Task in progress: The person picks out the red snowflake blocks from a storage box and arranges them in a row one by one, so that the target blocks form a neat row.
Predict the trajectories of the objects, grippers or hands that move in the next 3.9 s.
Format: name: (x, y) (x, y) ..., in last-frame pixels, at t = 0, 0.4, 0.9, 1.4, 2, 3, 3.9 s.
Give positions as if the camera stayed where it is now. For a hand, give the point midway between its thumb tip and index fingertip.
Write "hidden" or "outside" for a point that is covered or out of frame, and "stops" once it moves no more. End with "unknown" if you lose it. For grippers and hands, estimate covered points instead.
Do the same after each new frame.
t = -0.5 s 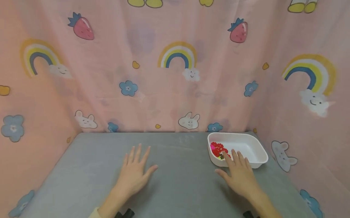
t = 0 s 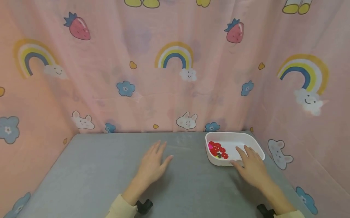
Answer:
white plastic storage box: (235, 148) (235, 148) (235, 148) (233, 149) (231, 150) (204, 148) (177, 152)
red snowflake block: (225, 156) (225, 156) (225, 156) (225, 156) (222, 156) (196, 154) (169, 159)
red snowflake block: (222, 150) (222, 150) (222, 150) (222, 150) (220, 151) (194, 149) (169, 153)
left hand: (175, 149) (193, 145) (207, 142) (214, 145) (213, 145) (185, 143) (156, 150)
right hand: (237, 154) (249, 148) (260, 146) (262, 150) (259, 151) (233, 148) (208, 151)

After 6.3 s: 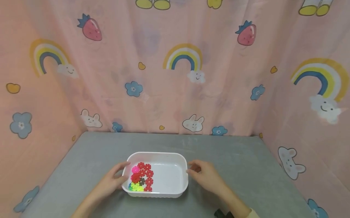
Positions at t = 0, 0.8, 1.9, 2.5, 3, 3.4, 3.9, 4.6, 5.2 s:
red snowflake block: (149, 181) (149, 181) (149, 181) (149, 181) (150, 183) (150, 181) (151, 177) (166, 168) (181, 155)
right hand: (191, 167) (170, 168) (153, 181) (154, 182) (155, 183) (155, 179) (156, 177) (172, 167) (187, 154)

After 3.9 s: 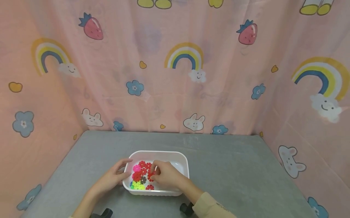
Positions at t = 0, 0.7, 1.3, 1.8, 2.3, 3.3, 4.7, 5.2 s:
red snowflake block: (152, 176) (168, 167) (182, 154) (189, 147) (190, 152) (189, 156) stops
right hand: (157, 175) (174, 165) (188, 153) (195, 146) (195, 151) (195, 146) (158, 173) (154, 184)

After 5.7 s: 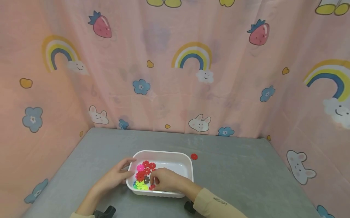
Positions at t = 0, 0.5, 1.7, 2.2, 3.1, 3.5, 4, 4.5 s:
red snowflake block: (152, 187) (155, 185) (170, 166) (181, 160) (200, 150) (202, 151) (202, 153) (201, 157)
right hand: (157, 187) (160, 185) (175, 166) (186, 160) (205, 149) (206, 150) (206, 152) (208, 152)

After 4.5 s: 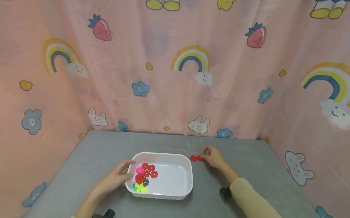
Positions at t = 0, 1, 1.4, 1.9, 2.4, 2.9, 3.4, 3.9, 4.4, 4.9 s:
red snowflake block: (154, 174) (154, 174) (154, 174) (154, 174) (154, 174) (154, 174) (154, 174) (155, 177) (156, 177) (161, 177)
right hand: (207, 154) (197, 143) (185, 148) (170, 158) (160, 168) (159, 173) (159, 175) (160, 176) (161, 177) (167, 176)

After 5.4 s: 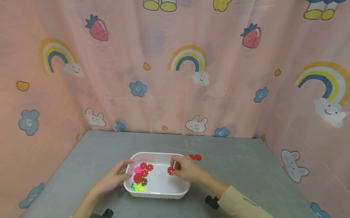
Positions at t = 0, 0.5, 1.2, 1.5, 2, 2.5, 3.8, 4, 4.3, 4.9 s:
red snowflake block: (171, 171) (189, 162) (204, 152) (205, 156) (205, 157) stops
right hand: (177, 170) (194, 161) (210, 151) (211, 154) (210, 155) (208, 147) (159, 161) (153, 165) (147, 169) (144, 178)

